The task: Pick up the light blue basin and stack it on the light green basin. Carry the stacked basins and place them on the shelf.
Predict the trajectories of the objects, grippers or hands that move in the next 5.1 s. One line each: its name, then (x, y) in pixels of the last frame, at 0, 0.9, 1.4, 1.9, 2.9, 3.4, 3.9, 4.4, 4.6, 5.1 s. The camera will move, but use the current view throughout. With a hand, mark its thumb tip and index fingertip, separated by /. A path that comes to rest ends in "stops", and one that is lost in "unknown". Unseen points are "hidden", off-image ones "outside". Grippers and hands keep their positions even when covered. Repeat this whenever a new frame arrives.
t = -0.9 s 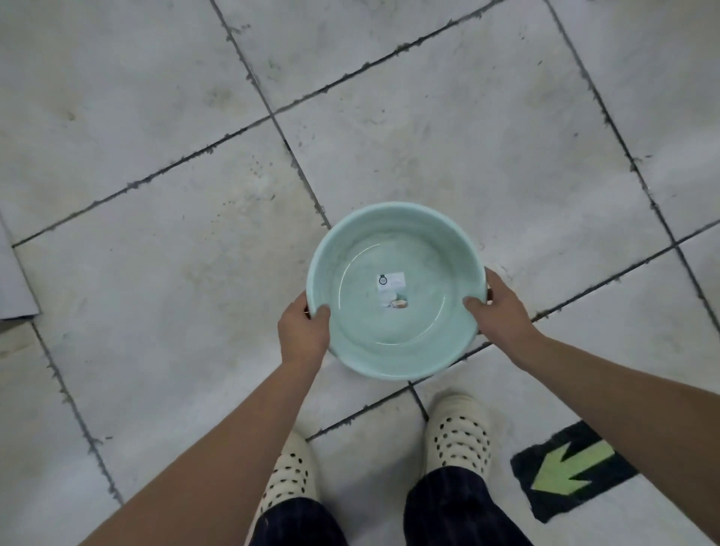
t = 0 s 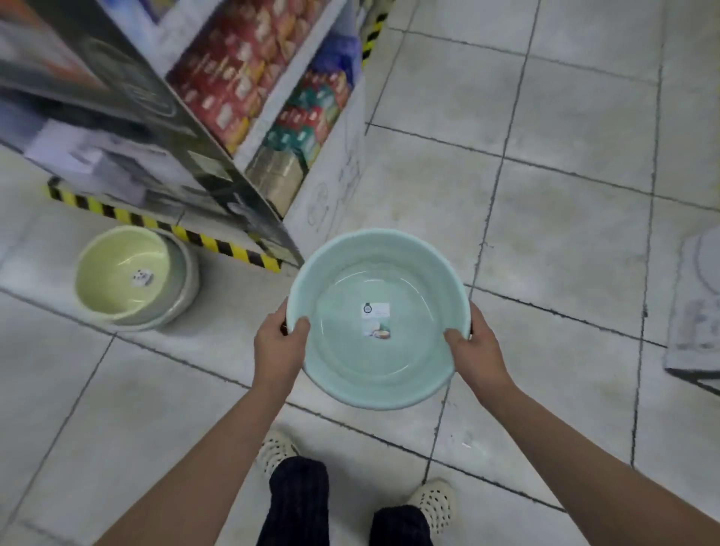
light blue basin: (378, 319) (18, 305) (34, 263) (91, 252) (126, 269) (124, 267) (122, 270) outside outside outside
yellow-green basin: (124, 274) (124, 274) (124, 274) (124, 274) (124, 274) (126, 269) (125, 272) outside outside outside
pale gray-green basin: (146, 284) (146, 284) (146, 284) (146, 284) (146, 284) (145, 275) (70, 261) outside outside outside
left hand: (305, 325)/(316, 301) outside outside (45, 275)/(56, 268) (89, 282)/(69, 278) (88, 271)/(88, 265) (82, 277)/(81, 270) outside outside unknown
right hand: (450, 334)/(452, 294) (90, 282)/(87, 260) (86, 250)/(91, 230) (129, 246)/(138, 236) (159, 270)/(173, 245) (155, 260)/(163, 245) (155, 261)/(166, 243) (15, 205)/(34, 180) outside outside

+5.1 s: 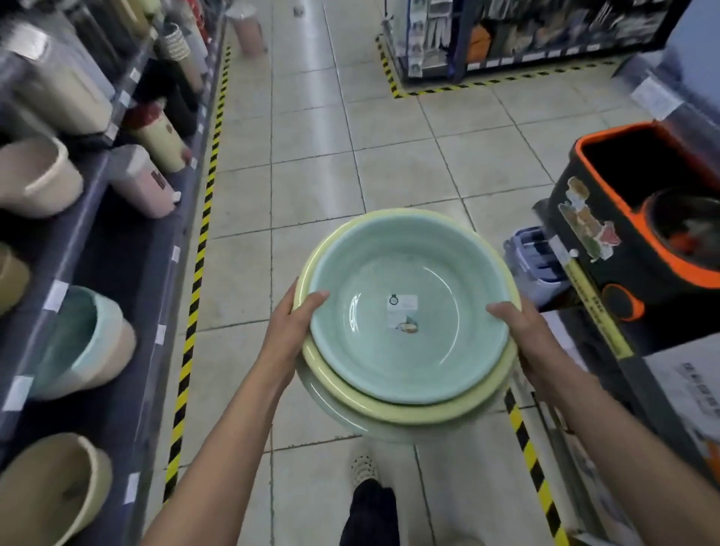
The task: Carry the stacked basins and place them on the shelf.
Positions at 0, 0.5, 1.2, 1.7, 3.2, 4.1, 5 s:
light blue basin: (408, 310) (282, 256) (218, 107) (138, 84) (147, 188) (136, 236) (114, 242)
yellow-green basin: (406, 317) (252, 254) (201, 70) (110, 43) (118, 168) (128, 225) (115, 236)
pale gray-green basin: (405, 337) (288, 284) (230, 127) (152, 98) (151, 191) (147, 239) (129, 246)
left hand: (328, 291)/(326, 277) (200, 259)/(201, 252) (164, 130)/(161, 136) (91, 102)/(86, 105) (133, 210)/(121, 214) (124, 253)/(122, 258) (101, 261)/(99, 262)
right hand: (486, 305)/(485, 277) (353, 233)/(347, 211) (251, 72)/(240, 62) (165, 56)/(155, 51) (157, 170)/(145, 171) (142, 218)/(137, 219) (112, 224)/(113, 227)

